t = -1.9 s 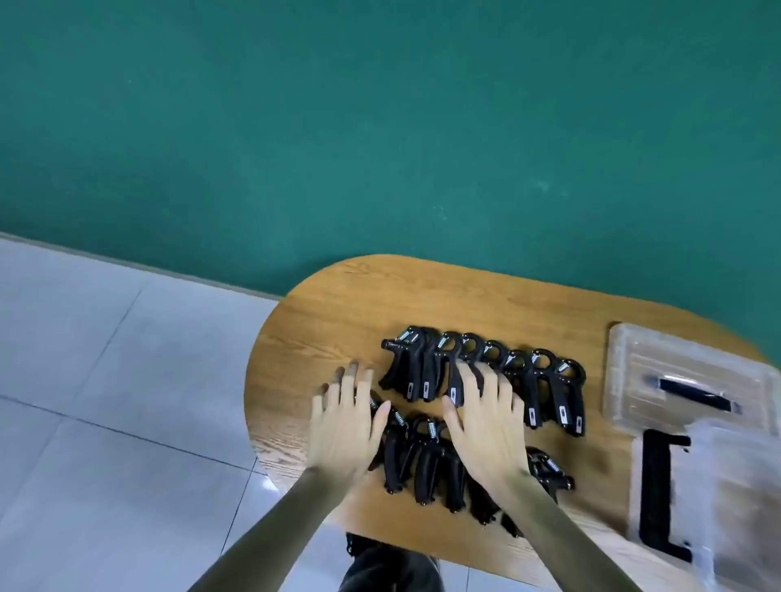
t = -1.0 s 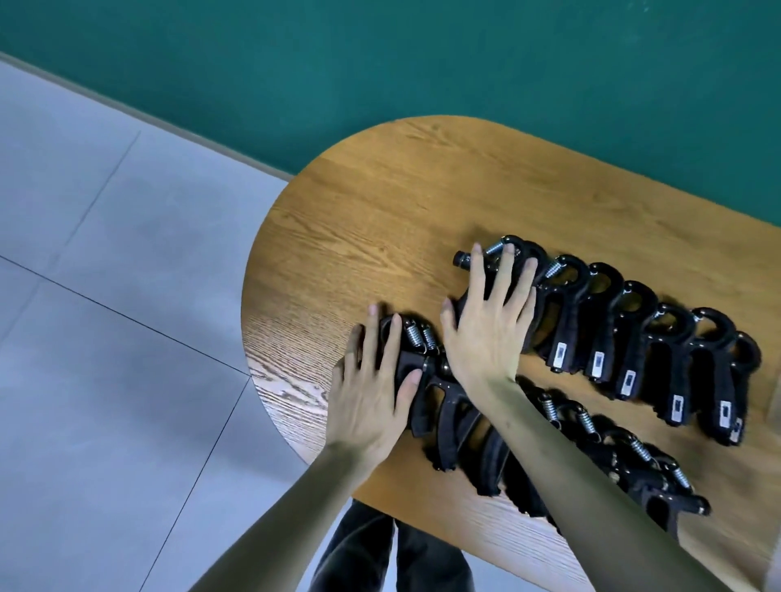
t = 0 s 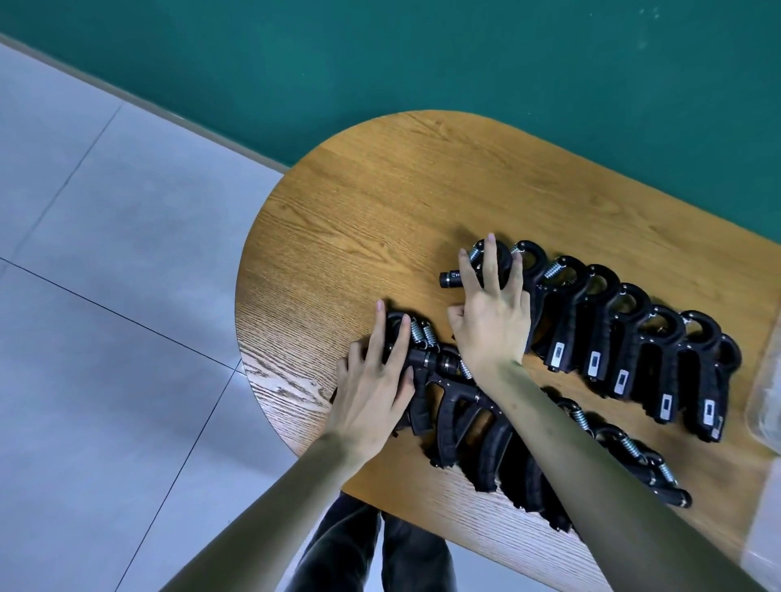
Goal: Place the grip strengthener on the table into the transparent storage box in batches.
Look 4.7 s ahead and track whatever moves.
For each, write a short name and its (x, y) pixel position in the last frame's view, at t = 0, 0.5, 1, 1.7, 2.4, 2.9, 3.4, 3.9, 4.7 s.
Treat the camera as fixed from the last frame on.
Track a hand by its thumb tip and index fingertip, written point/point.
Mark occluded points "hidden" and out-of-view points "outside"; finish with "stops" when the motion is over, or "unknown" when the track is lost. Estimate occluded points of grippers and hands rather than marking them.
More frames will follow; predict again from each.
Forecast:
black grip strengthener: (486, 293) (545, 346) outside outside outside outside outside stops
black grip strengthener: (383, 361) (396, 352) (573, 392) outside outside outside outside outside outside
left hand: (408, 369)/(398, 313) (423, 360)/(409, 307) (632, 427)/(640, 359) outside outside outside outside outside outside
right hand: (471, 310)/(469, 255) (529, 365)/(532, 303) (780, 497)/outside outside outside outside outside outside outside

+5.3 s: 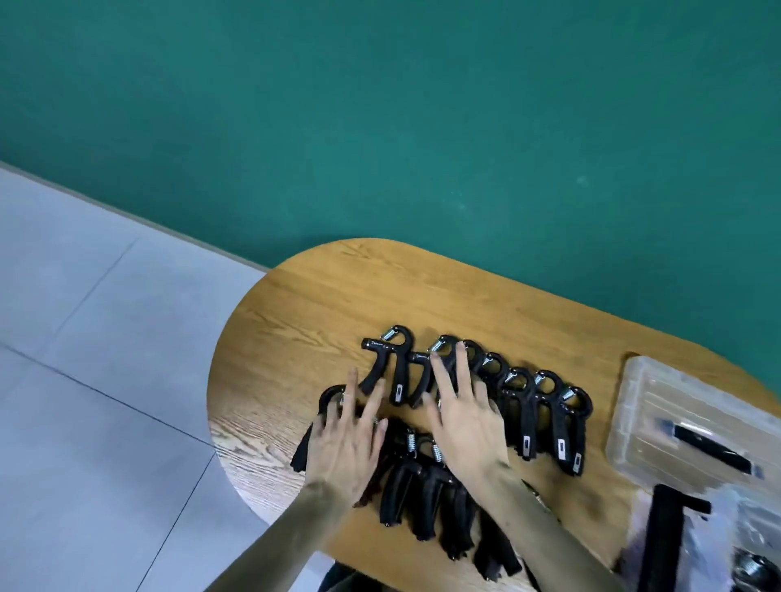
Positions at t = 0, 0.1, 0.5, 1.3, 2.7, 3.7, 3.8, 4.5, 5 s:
black grip strengthener: (389, 363) (389, 363) (389, 363) (389, 360) (413, 395) (682, 496) (731, 519) outside outside
black grip strengthener: (325, 427) (325, 427) (325, 427) (331, 423) (320, 419) (557, 478) (601, 497) outside (746, 589)
left hand: (385, 420)/(378, 375) (366, 414)/(357, 374) (356, 422)/(342, 387) (349, 428)/(336, 386) (338, 423)/(326, 373) (582, 491)/(580, 417) (625, 511)/(625, 438) outside outside/(759, 553)
right hand: (427, 394)/(437, 352) (407, 384)/(418, 346) (378, 379)/(391, 349) (359, 375)/(378, 333) (402, 415)/(397, 371) (647, 531)/(673, 460) (691, 554)/(719, 480) outside outside

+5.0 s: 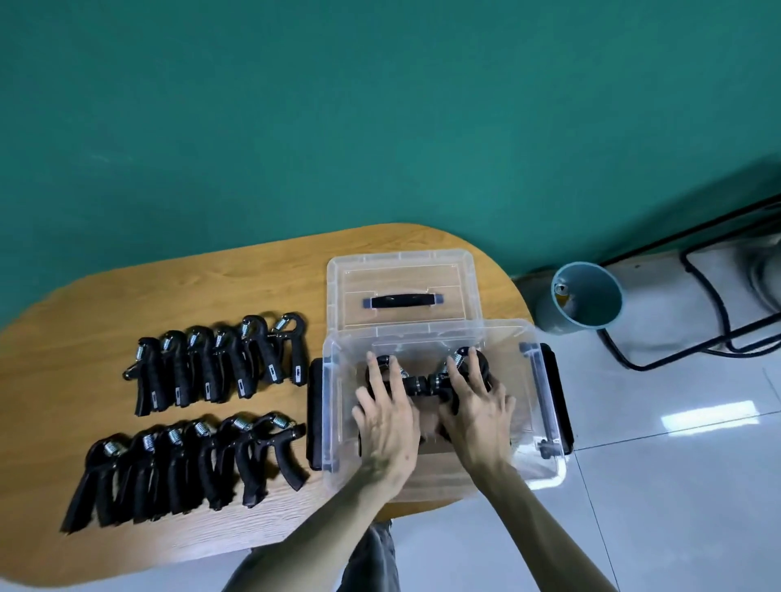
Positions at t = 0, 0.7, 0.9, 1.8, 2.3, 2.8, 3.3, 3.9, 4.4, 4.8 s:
black grip strengthener: (464, 391) (456, 391) (454, 392) (448, 396) stops
left hand: (405, 415)/(389, 367) (397, 407)/(390, 368) (400, 408)/(396, 369) (389, 374)/(377, 351) (235, 371)/(231, 351) (75, 434)/(80, 416) (69, 445)/(78, 440) (100, 459)/(81, 441) (110, 479)/(80, 448) (111, 481)/(82, 449)
right hand: (444, 411)/(452, 365) (447, 403)/(442, 366) (457, 414)/(442, 363) (416, 384)/(428, 359) (289, 377)/(308, 356) (137, 424)/(155, 384) (106, 415)/(123, 383) (118, 407)/(123, 371) (138, 401)/(117, 360) (144, 408)/(114, 368)

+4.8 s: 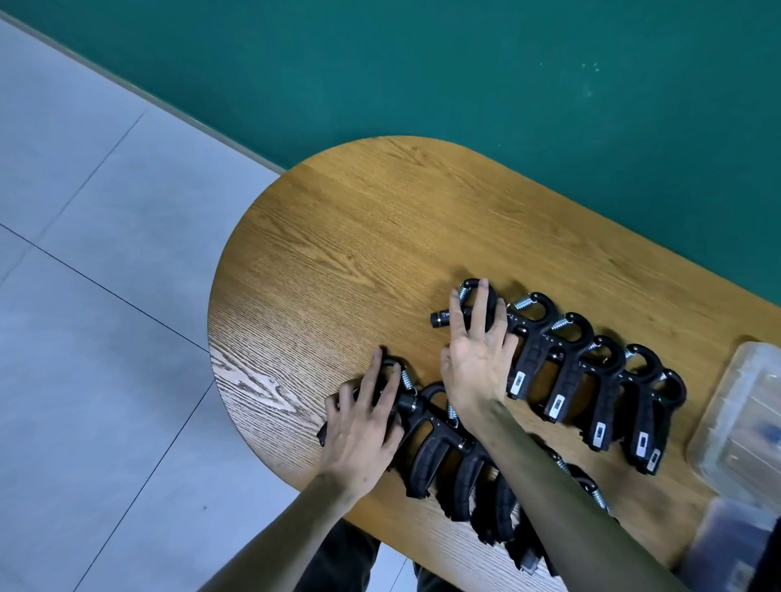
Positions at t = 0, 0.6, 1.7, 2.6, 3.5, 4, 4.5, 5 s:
black grip strengthener: (476, 330) (518, 362) outside outside outside outside outside outside
black grip strengthener: (372, 403) (401, 380) (671, 471) outside outside outside outside outside
left hand: (399, 421)/(390, 363) (427, 388)/(403, 336) (700, 496)/(706, 417) outside outside outside outside outside
right hand: (455, 356)/(463, 293) (494, 393)/(509, 321) (748, 552)/outside outside outside outside outside outside

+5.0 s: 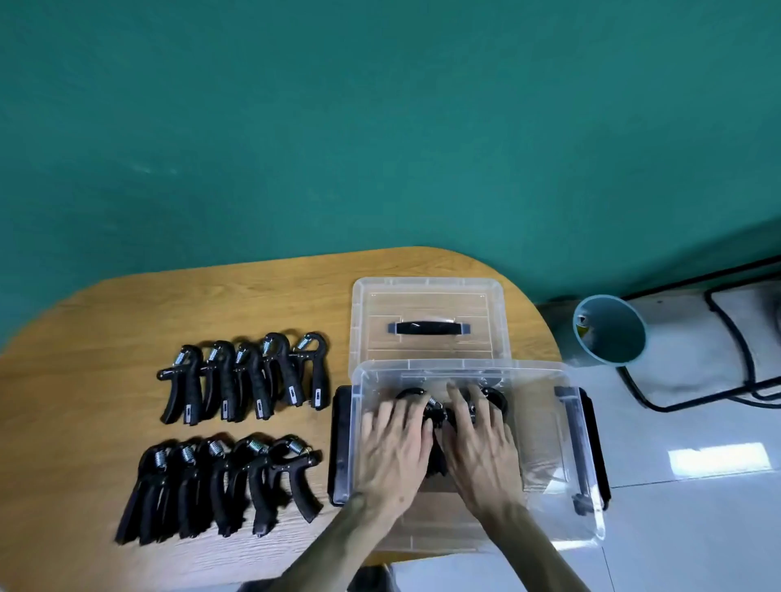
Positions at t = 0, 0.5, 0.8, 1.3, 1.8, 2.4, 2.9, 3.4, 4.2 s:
black grip strengthener: (183, 383) (183, 383) (183, 383) (183, 383) (183, 383) (183, 383) (182, 381) (185, 394) (209, 395)
black grip strengthener: (146, 491) (146, 491) (146, 491) (146, 491) (146, 491) (146, 491) (148, 488) (151, 487) (123, 456)
left hand: (426, 419)/(421, 395) (308, 399)/(301, 380) (214, 416)/(216, 401) (126, 453)/(135, 442) (135, 470)/(132, 450) (155, 497)/(133, 456) (151, 488)/(130, 455) (155, 489)/(133, 453) (109, 450)/(104, 421)
right hand: (450, 431)/(457, 391) (338, 413)/(353, 380) (272, 428)/(280, 391) (181, 429)/(197, 396) (162, 409)/(172, 380) (165, 404)/(161, 373) (178, 404)/(171, 355) (189, 409)/(166, 370) (216, 423)/(188, 373)

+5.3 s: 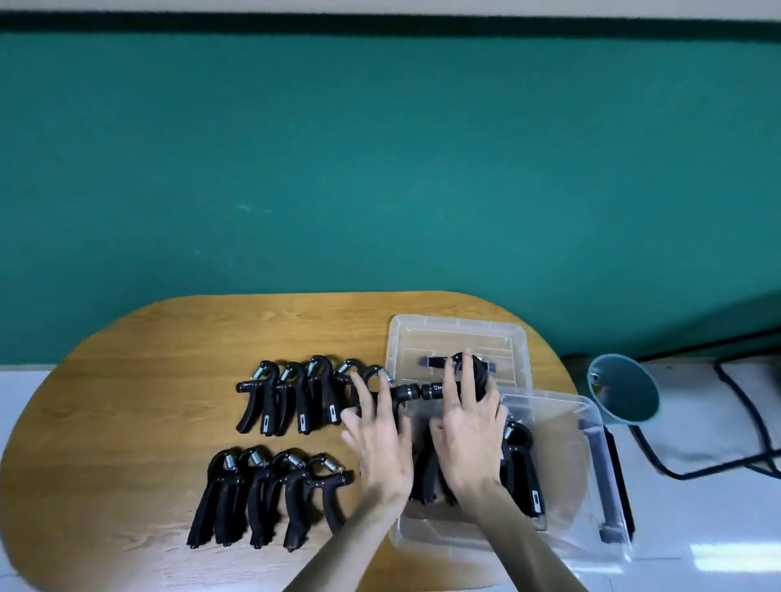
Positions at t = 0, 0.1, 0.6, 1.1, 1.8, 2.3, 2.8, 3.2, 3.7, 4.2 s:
black grip strengthener: (465, 397) (485, 404) (535, 449) (526, 458) (514, 459) (513, 455) (513, 455) (513, 455) (513, 455) hidden
black grip strengthener: (378, 409) (399, 412) (453, 440) (449, 452) (446, 452) (442, 454) (442, 454) (442, 454) (442, 454) hidden
left hand: (396, 416)/(378, 370) (418, 425)/(400, 377) (474, 455)/(460, 406) (461, 456)/(455, 416) (458, 462)/(453, 426) (462, 445)/(448, 423) (393, 408)/(399, 392) (257, 417)/(259, 405) (225, 459)/(214, 442) (233, 490)/(205, 457)
right hand: (446, 433)/(454, 367) (467, 439)/(477, 374) (500, 480)/(523, 424) (508, 484)/(518, 429) (488, 488)/(510, 428) (486, 451)/(501, 418) (412, 421)/(414, 373) (287, 404)/(294, 361) (228, 415)/(239, 381) (226, 411)/(242, 376)

